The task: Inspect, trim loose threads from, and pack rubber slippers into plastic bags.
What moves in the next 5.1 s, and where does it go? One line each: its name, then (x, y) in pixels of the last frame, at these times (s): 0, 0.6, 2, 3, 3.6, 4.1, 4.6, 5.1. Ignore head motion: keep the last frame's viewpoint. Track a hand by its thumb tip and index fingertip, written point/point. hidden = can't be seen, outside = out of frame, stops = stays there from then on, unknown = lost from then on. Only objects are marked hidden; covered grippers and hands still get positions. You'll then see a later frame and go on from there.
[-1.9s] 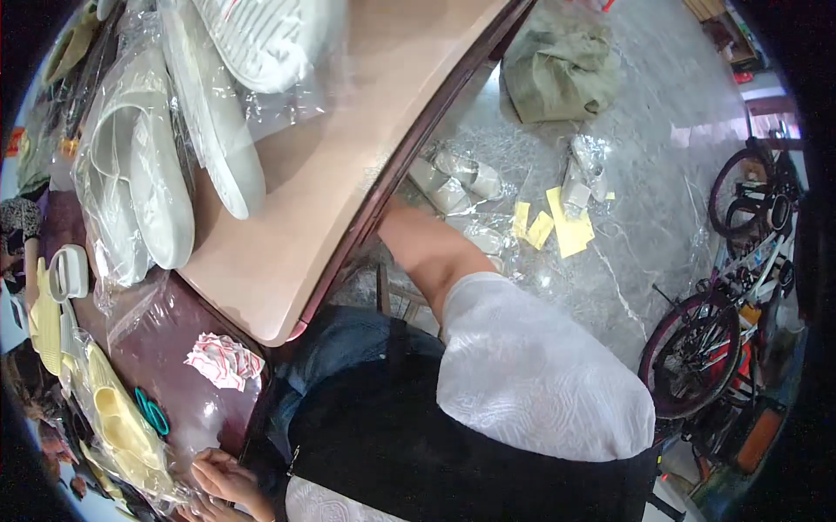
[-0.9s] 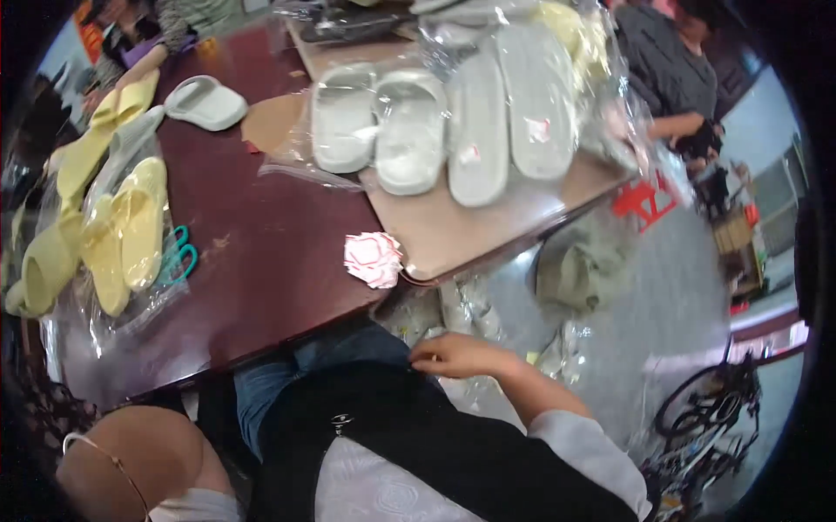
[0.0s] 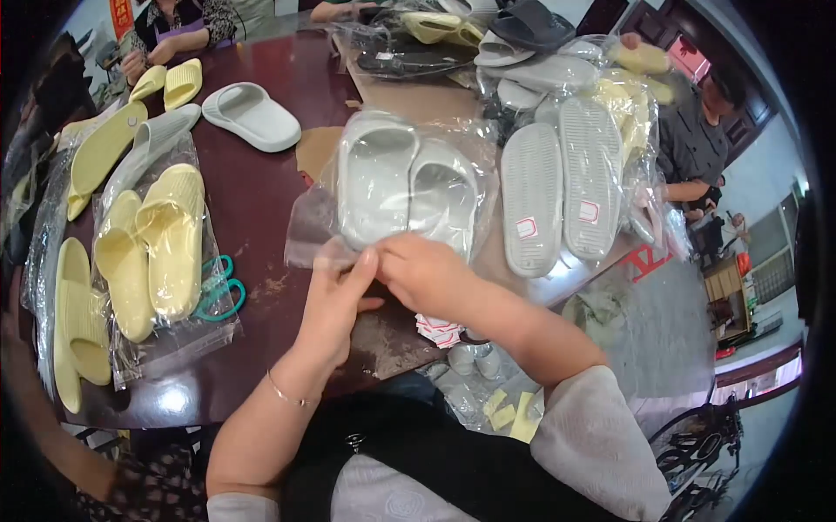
grey rubber slipper: (376, 180) (377, 183) (539, 171) (269, 255) (267, 253) (270, 255) (213, 169) (152, 181)
grey rubber slipper: (441, 198) (445, 172) (570, 101) (379, 216) (357, 275) (357, 275) (295, 240) (278, 270)
clear plastic bag: (398, 193) (408, 193) (334, 123) (390, 117) stops
left hand: (366, 260)/(357, 241) (388, 284)/(374, 255) (208, 158)/(216, 150) (265, 290)/(232, 241) (289, 298)/(302, 253) (298, 301)/(301, 287) (147, 132)/(196, 136) (134, 96)/(174, 98)
right hand: (378, 284)/(372, 261) (405, 221)/(410, 195) (585, 164)/(580, 150) (424, 207)/(403, 156) (438, 240)/(432, 223) (402, 195)/(397, 177) (399, 250)/(387, 233) (309, 276)/(283, 252)

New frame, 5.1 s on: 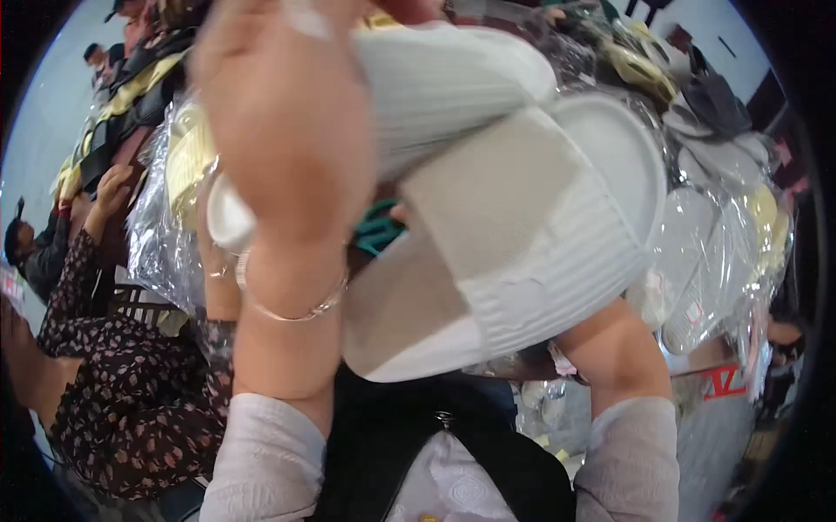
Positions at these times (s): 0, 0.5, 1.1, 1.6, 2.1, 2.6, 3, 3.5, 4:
grey rubber slipper: (418, 98) (340, 200) (343, 219) (414, 199) (414, 199) (382, 186) (342, 138) stops
grey rubber slipper: (503, 241) (447, 249) (460, 280) (504, 246) (487, 257) (442, 219) (382, 173) stops
clear plastic bag: (584, 141) (584, 141) (584, 141) (584, 141) (584, 141) (584, 141) (584, 141) (595, 151) (533, 218)
teal-handled scissors: (379, 228) (583, 233) (525, 247) (606, 255) (662, 393) (664, 390) (616, 221) (556, 175) (598, 335)
left hand: (458, 9)/(476, 36) (444, 121)/(438, 136) (480, 160)/(475, 165) (445, 331)/(472, 302) (491, 309)/(495, 288) (447, 295)/(458, 272) (461, 263)/(466, 229) (469, 266)/(472, 241) (440, 221)/(451, 223)
right hand: (479, 256)/(465, 224) (598, 262)/(605, 232) (536, 280)/(551, 234) (568, 301)/(566, 274) (632, 439)/(639, 416) (636, 422)/(650, 394) (604, 244)/(621, 226) (551, 197)/(567, 178) (585, 342)/(591, 314)

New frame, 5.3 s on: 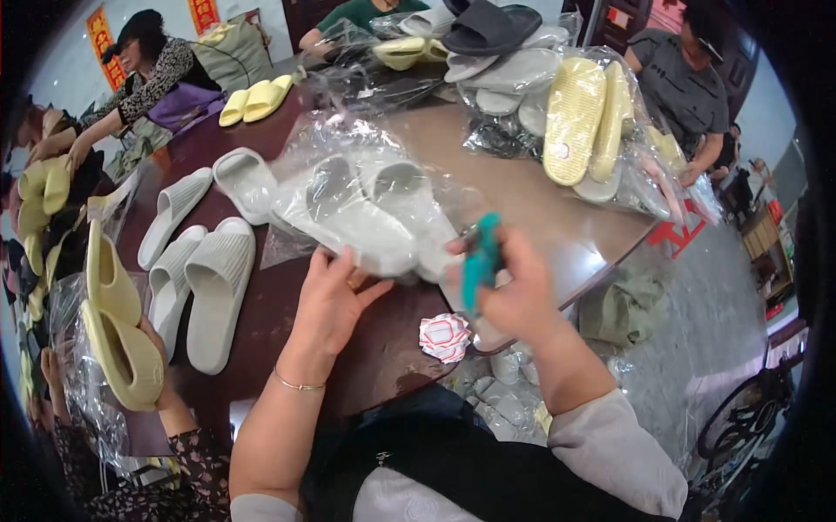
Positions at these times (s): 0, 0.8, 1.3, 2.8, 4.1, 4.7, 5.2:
teal-handled scissors: (481, 258) (516, 223) (500, 255) (540, 234) (559, 185) (550, 210) (456, 277)
grey rubber slipper: (418, 215) (407, 233) (413, 255) hidden hidden hidden hidden
grey rubber slipper: (355, 215) (337, 240) (355, 218) (365, 172) (384, 245) stops
clear plastic bag: (379, 211) (365, 237) (369, 224) (373, 173) (171, 222) (226, 249) (228, 251)
left hand: (351, 254)/(349, 232) (337, 289)/(331, 262) (343, 265)/(342, 241) (369, 255)/(329, 217) (152, 280)/(159, 239) (282, 275)/(288, 265) (344, 414)/(340, 399)
right hand: (454, 275)/(469, 238) (516, 236)/(527, 222) (485, 267)/(490, 261) (489, 242)/(517, 215) (546, 196)/(548, 188) (535, 212)/(532, 200) (448, 296)/(442, 267)

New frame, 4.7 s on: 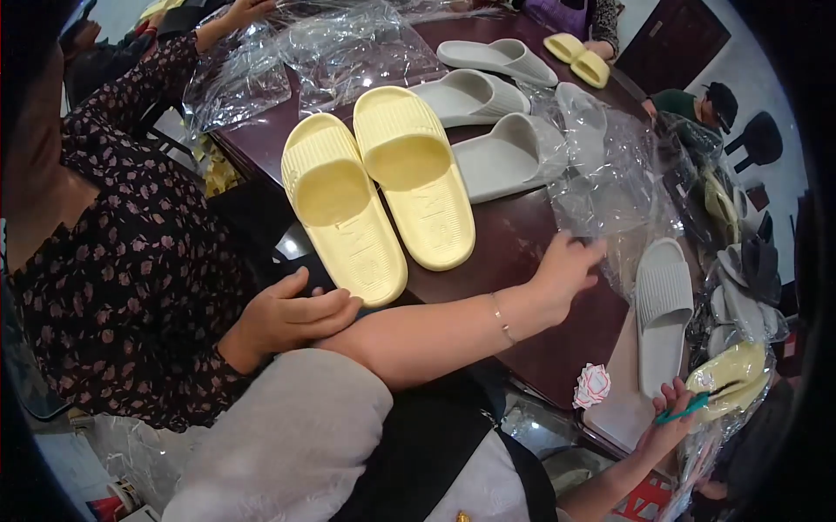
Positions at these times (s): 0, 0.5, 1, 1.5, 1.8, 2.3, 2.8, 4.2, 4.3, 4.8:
teal-handled scissors: (688, 405) (648, 379) (537, 285) (569, 258) (534, 320) (565, 325) (563, 322) (547, 290) (547, 281) (558, 335)
yellow rubber slipper: (342, 209) (342, 209) (342, 209) (342, 209) (342, 209) (342, 209) (342, 209) (382, 204) (377, 203) (416, 195)
yellow rubber slipper: (413, 177) (413, 177) (413, 177) (480, 154) (459, 188) (452, 193) (449, 190) (499, 195) (494, 197) (512, 241)
left hand: (595, 239)/(584, 229) (519, 372)/(528, 358) (456, 340)/(459, 336) (480, 301)/(468, 256) (487, 262)/(480, 226) (474, 287)/(476, 247) (478, 292)/(482, 249) (359, 251)/(330, 215) (357, 248)/(334, 217) (392, 284)/(379, 233)
right hand: (686, 397)/(688, 387) (633, 382)/(649, 364) (503, 291)/(517, 274) (518, 248)/(543, 240) (490, 307)/(524, 297) (521, 317)/(545, 308) (522, 315)/(546, 306) (510, 290)/(538, 280) (510, 278)/(537, 270) (516, 337)/(544, 326)

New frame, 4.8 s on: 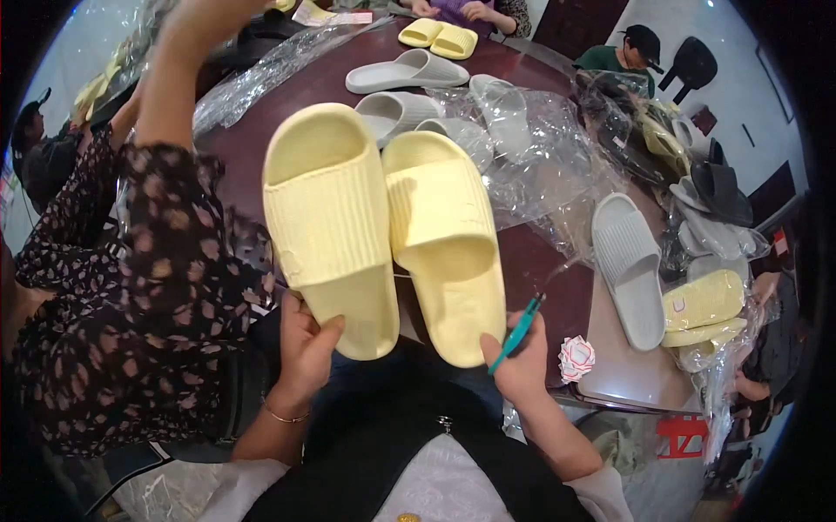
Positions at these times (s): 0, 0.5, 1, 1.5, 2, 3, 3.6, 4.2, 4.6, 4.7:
teal-handled scissors: (524, 324) (573, 346) (565, 348) (546, 353) (536, 305) (515, 336) (605, 337) (619, 340) stops
yellow rubber slipper: (332, 228) (367, 203) (389, 237) (377, 258) (353, 240) (386, 246) (384, 260) (426, 192) hidden hidden
yellow rubber slipper: (447, 245) (501, 234) (498, 257) (472, 269) (456, 319) (456, 319) (456, 319) (456, 319) (441, 388) (436, 384)
left hand: (340, 320)/(315, 274) (389, 311)/(378, 261) (406, 301)/(402, 260) (395, 311)/(379, 259) (383, 280)/(384, 244) (434, 311)/(429, 297) (427, 333)/(423, 300) (731, 229)/(719, 210) (659, 235)/(675, 248) (670, 247)/(685, 262)
right hand: (480, 339)/(507, 319) (524, 348)/(556, 335) (517, 351)/(549, 339) (501, 354)/(531, 343) (518, 333)/(545, 300) (497, 357)/(535, 322) (604, 356)/(622, 336) (589, 355)/(596, 335) (512, 291)/(497, 281) (496, 286)/(486, 280)

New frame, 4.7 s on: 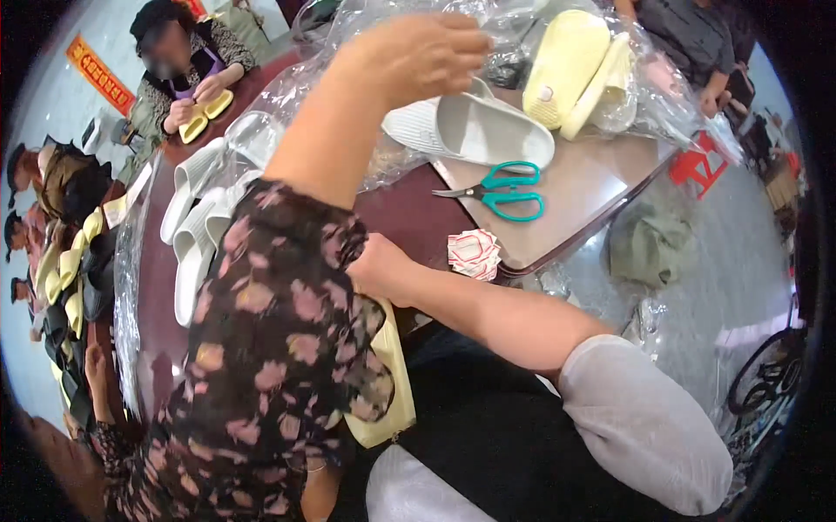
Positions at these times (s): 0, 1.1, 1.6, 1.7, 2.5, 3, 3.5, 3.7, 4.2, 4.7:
teal-handled scissors: (499, 192) (499, 192) (499, 192) (499, 192) (499, 192) (499, 192) (499, 192) (498, 187) (491, 217) (514, 197)
yellow rubber slipper: hidden (247, 344) (244, 339) (250, 328) (250, 309) (231, 330) (250, 340) (235, 331) (233, 329) (240, 334)
yellow rubber slipper: (385, 372) (322, 332) (333, 256) (332, 237) (309, 253) (289, 299) (312, 297) stops
left hand: (438, 66)/(471, 57) (260, 375)/(252, 349) (263, 369)/(243, 353) (273, 360)/(253, 344) (267, 327)/(258, 313) (261, 350)/(249, 336) (254, 354)/(234, 337) (293, 335)/(273, 317) (279, 320)/(275, 322) (287, 358)/(272, 351)
right hand: (344, 262)/(340, 263) (361, 396)/(344, 347) (366, 322)/(358, 288) (366, 304)/(359, 275) (352, 298)/(343, 279) (343, 326)/(339, 297) (452, 212)/(445, 195) (523, 193)/(512, 168) (509, 234)/(503, 189) (521, 218)/(524, 181)

